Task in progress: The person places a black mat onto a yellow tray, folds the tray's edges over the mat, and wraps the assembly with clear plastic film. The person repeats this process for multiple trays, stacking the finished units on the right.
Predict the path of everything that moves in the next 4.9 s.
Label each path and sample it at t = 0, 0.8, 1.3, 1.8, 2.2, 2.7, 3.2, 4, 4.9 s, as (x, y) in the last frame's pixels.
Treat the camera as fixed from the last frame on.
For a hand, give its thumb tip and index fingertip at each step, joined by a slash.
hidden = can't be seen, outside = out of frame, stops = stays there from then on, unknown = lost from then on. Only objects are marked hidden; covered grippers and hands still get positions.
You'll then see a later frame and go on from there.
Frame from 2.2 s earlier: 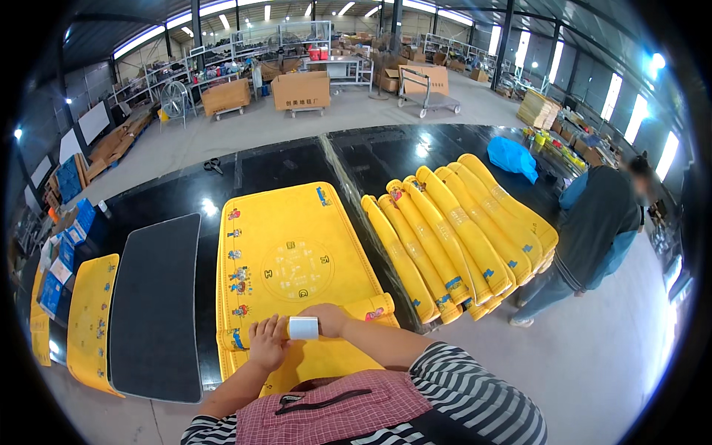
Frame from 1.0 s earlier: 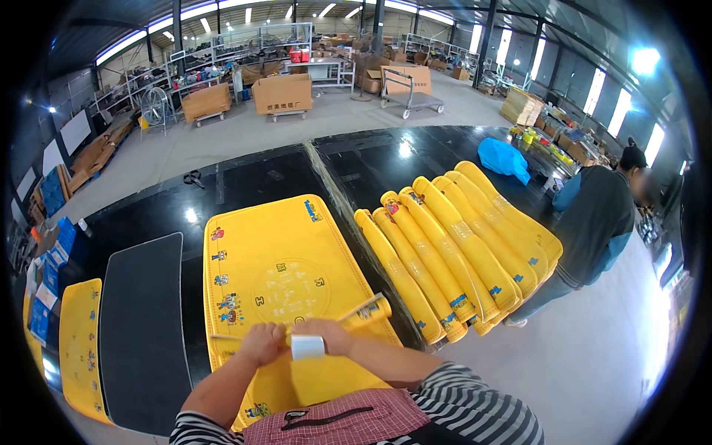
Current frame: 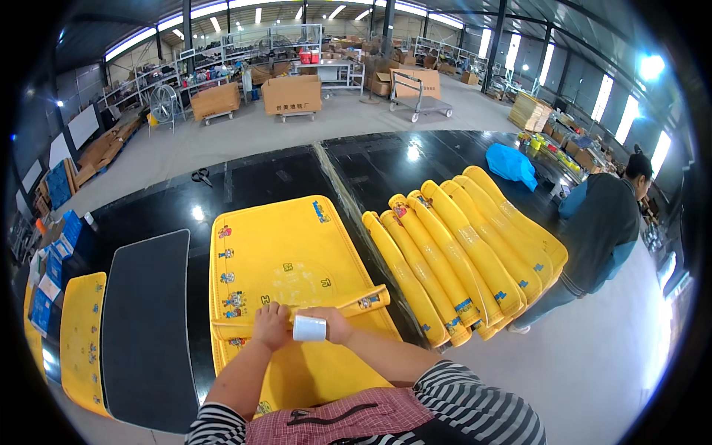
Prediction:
rolled yellow cartoon mat: (303, 319) (302, 340) (295, 316) (288, 298) (291, 295) (380, 273) (477, 218) (485, 230) (485, 230)
roll of clear plastic film: (309, 328) (297, 311) (304, 335) (296, 313) (307, 363) (399, 298) (488, 239) (400, 316) (403, 319)
yellow cartoon mat with black backing: (293, 285) (293, 285) (293, 285) (293, 285) (293, 285) (293, 285) (293, 285) (298, 298) (276, 320)
left hand: (291, 331)/(285, 311) (303, 363)/(294, 341) (292, 330)/(282, 309) (281, 310)/(277, 293) (285, 312)/(271, 292) (367, 344)/(364, 305) (288, 413)/(275, 395) (257, 409)/(245, 395) (334, 396)/(320, 376)
right hand: (306, 313)/(295, 312) (299, 301)/(293, 303) (302, 330)/(292, 317) (294, 304)/(285, 299) (304, 358)/(294, 348) (392, 293)/(383, 283) (489, 234)/(489, 218) (400, 303)/(400, 299) (263, 331)/(256, 331)

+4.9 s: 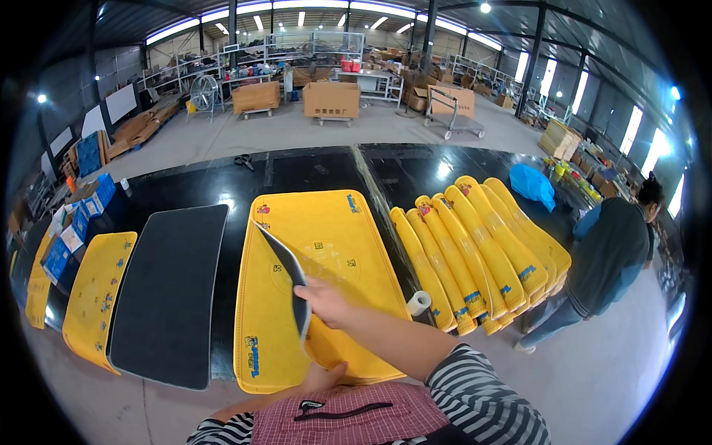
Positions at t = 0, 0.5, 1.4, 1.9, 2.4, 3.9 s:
yellow cartoon mat with black backing: (306, 284) (294, 219) (304, 288) (301, 266) (308, 290) (305, 288)
left hand: (344, 365)/(334, 346) (287, 264)/(285, 260) (258, 369)/(263, 366) (237, 307)/(238, 305) (259, 367)/(262, 366) (299, 366)/(301, 351)
right hand: (294, 287)/(287, 288) (284, 138)/(282, 137) (387, 334)/(389, 308) (384, 282)/(380, 286) (397, 348)/(394, 349) (350, 360)/(343, 345)

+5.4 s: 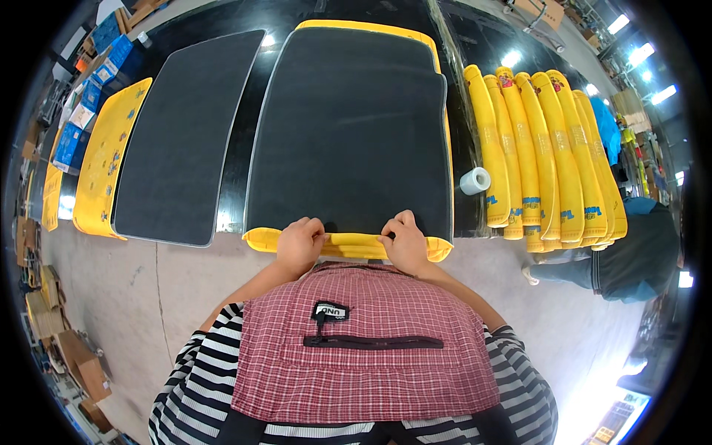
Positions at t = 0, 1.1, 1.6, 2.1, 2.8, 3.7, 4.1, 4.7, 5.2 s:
yellow cartoon mat with black backing: (350, 131) (352, 126) (350, 127) (350, 128) (354, 123) (353, 104) (358, 103) (359, 120) (350, 146)
left hand: (324, 237)/(319, 233) (305, 232)/(298, 229) (287, 238)/(294, 230) (287, 237)/(286, 230) (288, 215)/(287, 209) (326, 153)/(320, 131) (317, 164)/(316, 149) (315, 199)/(320, 178) (320, 213)/(319, 195)
right hand: (381, 237)/(386, 235) (404, 238)/(413, 236) (421, 250)/(414, 238) (424, 246)/(424, 243) (426, 231)/(424, 223) (417, 174)/(414, 162) (389, 185)/(406, 153) (397, 208)/(397, 188) (400, 232)/(403, 207)

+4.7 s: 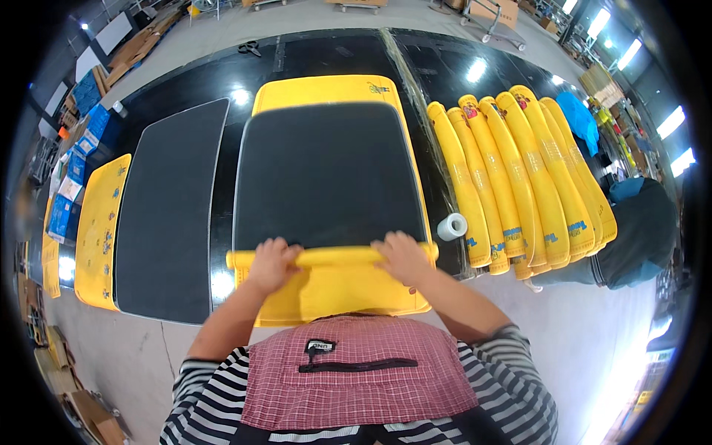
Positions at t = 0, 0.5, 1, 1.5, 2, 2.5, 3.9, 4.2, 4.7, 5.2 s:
yellow cartoon mat with black backing: (327, 187) (322, 218) (321, 224) (324, 224) (317, 218) (327, 203) (337, 226) (335, 225) (339, 227) (337, 208)
left hand: (298, 271)/(300, 251) (305, 287)/(301, 269) (261, 290)/(243, 280) (257, 302)/(243, 289) (319, 287)/(309, 255) (306, 253)/(303, 233) (250, 269)/(239, 259) (235, 265)/(226, 255) (264, 276)/(252, 258) (316, 209)/(310, 189)
right hand: (378, 266)/(376, 247) (383, 291)/(383, 266) (419, 292)/(419, 279) (416, 297)/(419, 282) (411, 254)/(409, 242) (356, 244)/(357, 225) (403, 272)/(410, 257) (402, 273)/(413, 256) (402, 272)/(414, 256) (346, 243)/(354, 215)

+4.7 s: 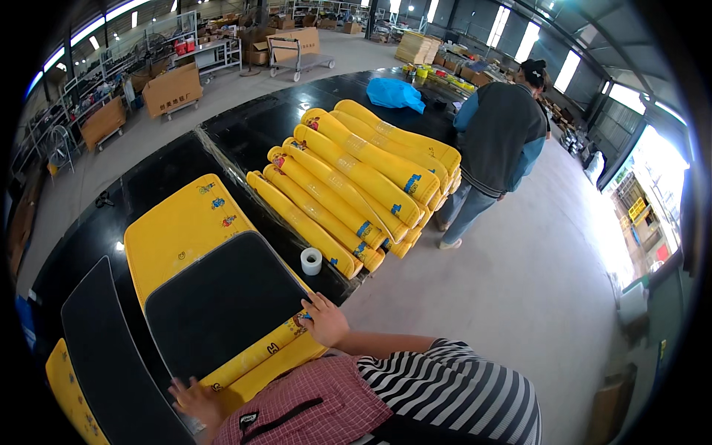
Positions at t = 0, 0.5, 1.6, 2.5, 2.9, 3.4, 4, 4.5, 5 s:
roll of clear plastic film: (311, 261) (311, 261) (311, 261) (310, 263) (311, 271) (241, 318) (244, 322) (241, 324) (259, 363)
yellow cartoon mat with black backing: (234, 317) (222, 303) (252, 348) (248, 330) (244, 327) (243, 334) (244, 328) (246, 328) (254, 334)
left hand: (211, 387)/(193, 379) (208, 313)/(196, 300) (257, 373)/(240, 358) (251, 349)/(235, 325) (252, 348)/(236, 325) (252, 348)/(236, 328) (242, 332)/(232, 310) (233, 322)/(231, 322) (239, 341)/(229, 335)
right hand: (302, 320)/(303, 302) (244, 326)/(237, 301) (279, 357)/(265, 333) (310, 263)/(316, 237) (322, 270)/(317, 238) (246, 307)/(241, 304) (236, 314)/(236, 312) (237, 322)/(229, 307) (258, 352)/(237, 317)

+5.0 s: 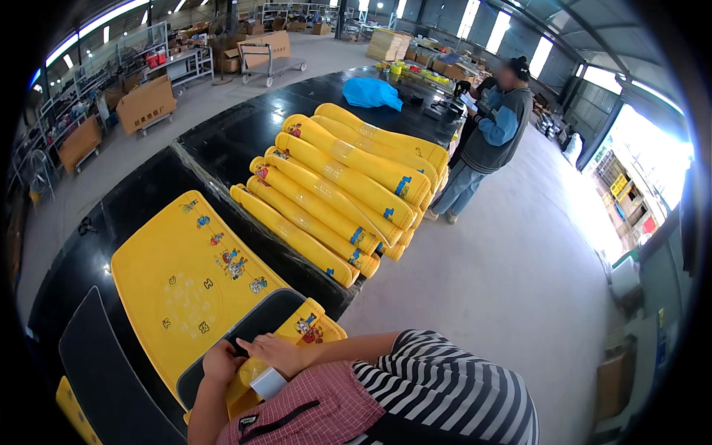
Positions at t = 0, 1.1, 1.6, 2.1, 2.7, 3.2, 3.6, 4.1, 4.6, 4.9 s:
roll of clear plastic film: (268, 384) (253, 368) (197, 311) (280, 368) (224, 308) (272, 352) (225, 307) (283, 355) (223, 300) (233, 330)
yellow cartoon mat with black backing: (258, 354) (230, 342) (216, 320) (250, 353) (223, 331) (250, 353) (222, 336) (256, 352) (237, 338) (218, 319)
left hand: (244, 362)/(232, 357) (234, 359)/(211, 329) (209, 345)/(190, 324) (252, 368)/(238, 350) (234, 344)/(218, 331) (251, 355)/(235, 343) (228, 341)/(211, 332) (260, 363)/(243, 355) (248, 352)/(238, 341) (223, 332)/(209, 315)
right hand: (265, 373)/(240, 340) (246, 362)/(230, 353) (203, 313)/(197, 306) (271, 362)/(253, 354) (228, 317)/(225, 312) (261, 351)/(256, 342) (223, 305)/(220, 300) (270, 353)/(261, 343) (226, 301)/(221, 301) (228, 324)/(219, 322)

